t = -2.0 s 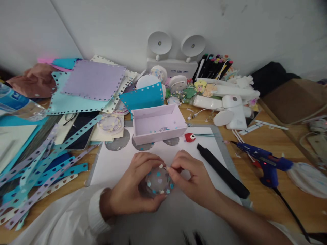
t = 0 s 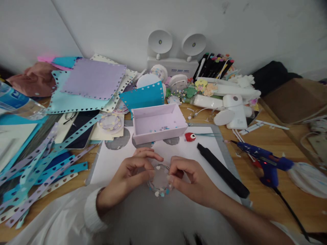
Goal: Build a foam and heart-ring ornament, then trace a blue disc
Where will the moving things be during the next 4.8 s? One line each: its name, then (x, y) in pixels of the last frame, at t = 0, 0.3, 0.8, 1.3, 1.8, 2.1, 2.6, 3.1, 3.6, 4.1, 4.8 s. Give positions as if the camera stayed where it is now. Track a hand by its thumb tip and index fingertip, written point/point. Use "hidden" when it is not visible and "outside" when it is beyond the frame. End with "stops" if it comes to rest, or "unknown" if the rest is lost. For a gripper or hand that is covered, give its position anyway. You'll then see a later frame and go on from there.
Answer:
left hand: (157, 172)/(152, 182) (157, 171)/(153, 181) (158, 168)/(160, 177) (159, 171)/(158, 180) (158, 169)/(160, 179) (155, 166)/(159, 173) (157, 171)/(157, 180) (158, 173)/(158, 183) (160, 176)/(158, 187) (160, 174)/(160, 184) (158, 171)/(158, 177)
right hand: (168, 178)/(175, 185) (168, 180)/(175, 187) (167, 179)/(174, 186) (166, 183)/(172, 189) (166, 181)/(172, 188) (167, 180)/(173, 187) (166, 176)/(176, 184) (167, 173)/(169, 182) (169, 176)/(175, 185) (169, 173)/(175, 183) (168, 171)/(173, 180)

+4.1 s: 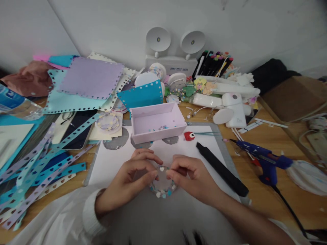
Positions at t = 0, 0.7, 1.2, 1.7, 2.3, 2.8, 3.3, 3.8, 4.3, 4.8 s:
white foam ornament with heart rings: (162, 182) (162, 178) (160, 179) (160, 175) (159, 178) (157, 180) (158, 189) (157, 191) (156, 187) (159, 173)
left hand: (158, 174)/(158, 184) (157, 171)/(157, 177) (157, 174)/(157, 184) (160, 186)/(163, 155) (163, 204)/(165, 162) (162, 209)/(165, 165) (159, 220)/(169, 174) (163, 224)/(172, 177) (163, 217)/(169, 172) (162, 199)/(163, 154)
right hand: (168, 173)/(174, 183) (167, 171)/(172, 180) (167, 173)/(169, 182) (169, 166)/(170, 176) (167, 168)/(169, 180) (165, 174)/(165, 184) (174, 170)/(170, 170) (171, 185)/(160, 188) (173, 187)/(162, 192) (176, 178)/(170, 151)

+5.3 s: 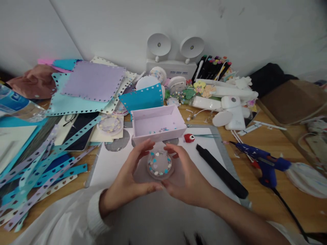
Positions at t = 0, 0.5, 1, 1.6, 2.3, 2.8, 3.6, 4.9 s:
white foam ornament with heart rings: (160, 165) (161, 161) (161, 171) (163, 175) (163, 173) (162, 175) (155, 171) (151, 148)
left hand: (160, 189)/(151, 142) (155, 190)/(149, 143) (154, 181)/(152, 162) (149, 181)/(151, 166) (149, 179)/(152, 163) (148, 180)/(152, 165) (150, 175)/(152, 172) (143, 159)/(145, 148)
right hand: (164, 181)/(168, 146) (163, 174)/(168, 144) (174, 186)/(173, 150) (175, 187)/(171, 169) (176, 184)/(170, 172) (174, 186)/(169, 173) (172, 179)/(169, 168) (224, 132)/(222, 134)

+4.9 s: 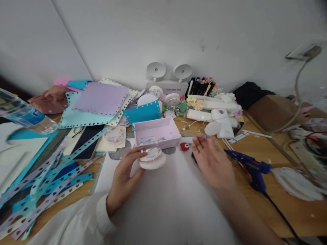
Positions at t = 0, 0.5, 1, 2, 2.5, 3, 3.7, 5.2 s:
white foam ornament with heart rings: (152, 155) (157, 185) (162, 201) hidden hidden hidden hidden hidden
lilac box of paper hearts: (156, 133) (156, 133) (156, 133) (156, 136) (136, 155) (147, 141) (160, 127) (102, 98)
black utility knife: (194, 157) (194, 157) (194, 157) (194, 157) (194, 157) (194, 157) (207, 170) hidden
left hand: (144, 165)/(147, 155) (139, 198)/(151, 184) (151, 197)/(152, 176) (136, 152)/(143, 152) (108, 177)/(115, 169) unknown
right hand: (209, 140)/(208, 141) (164, 177)/(161, 173) (170, 206)/(162, 178) (189, 88)/(188, 89) (239, 112)/(234, 107) (211, 141)/(200, 135) (215, 181)/(207, 171) (204, 158)/(194, 149)

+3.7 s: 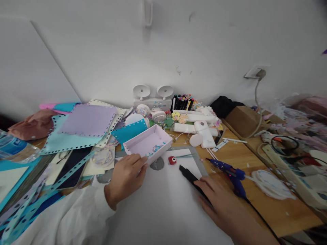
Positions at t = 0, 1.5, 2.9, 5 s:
lilac box of paper hearts: (148, 144) (91, 120) stops
black utility knife: (195, 184) hidden (204, 178) (209, 182)
bunch of heart-punched paper strips: (28, 201) (28, 201) outside (9, 227)
left hand: (145, 163)/(149, 162) (98, 140)/(96, 132) (60, 234)/(65, 212) (33, 215)/(33, 196)
right hand: (202, 194)/(194, 184) (190, 172)/(181, 163) (177, 174)/(171, 165) (172, 192)/(165, 177)

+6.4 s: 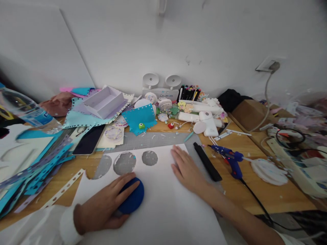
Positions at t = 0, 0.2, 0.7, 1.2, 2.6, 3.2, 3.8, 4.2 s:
blue disc: (130, 195) (123, 193) (166, 161) (168, 165) (170, 158) (170, 157) (168, 161) (167, 166)
white foam sheet with round cutouts: (146, 203) (140, 202) (140, 191) (136, 179) stops
blue hot glue gun: (230, 158) (230, 158) (230, 158) (230, 158) (254, 149) (248, 147) stops
left hand: (122, 209)/(140, 183) (113, 208)/(134, 183) (167, 173)/(169, 153) (166, 178)/(172, 160) (163, 171)/(174, 163) (163, 171)/(175, 163) (161, 174)/(171, 172) (162, 184)/(171, 177)
right hand: (174, 163)/(171, 150) (174, 176)/(167, 164) (183, 163)/(184, 164) (176, 152)/(175, 153) (246, 160)/(250, 164) unknown

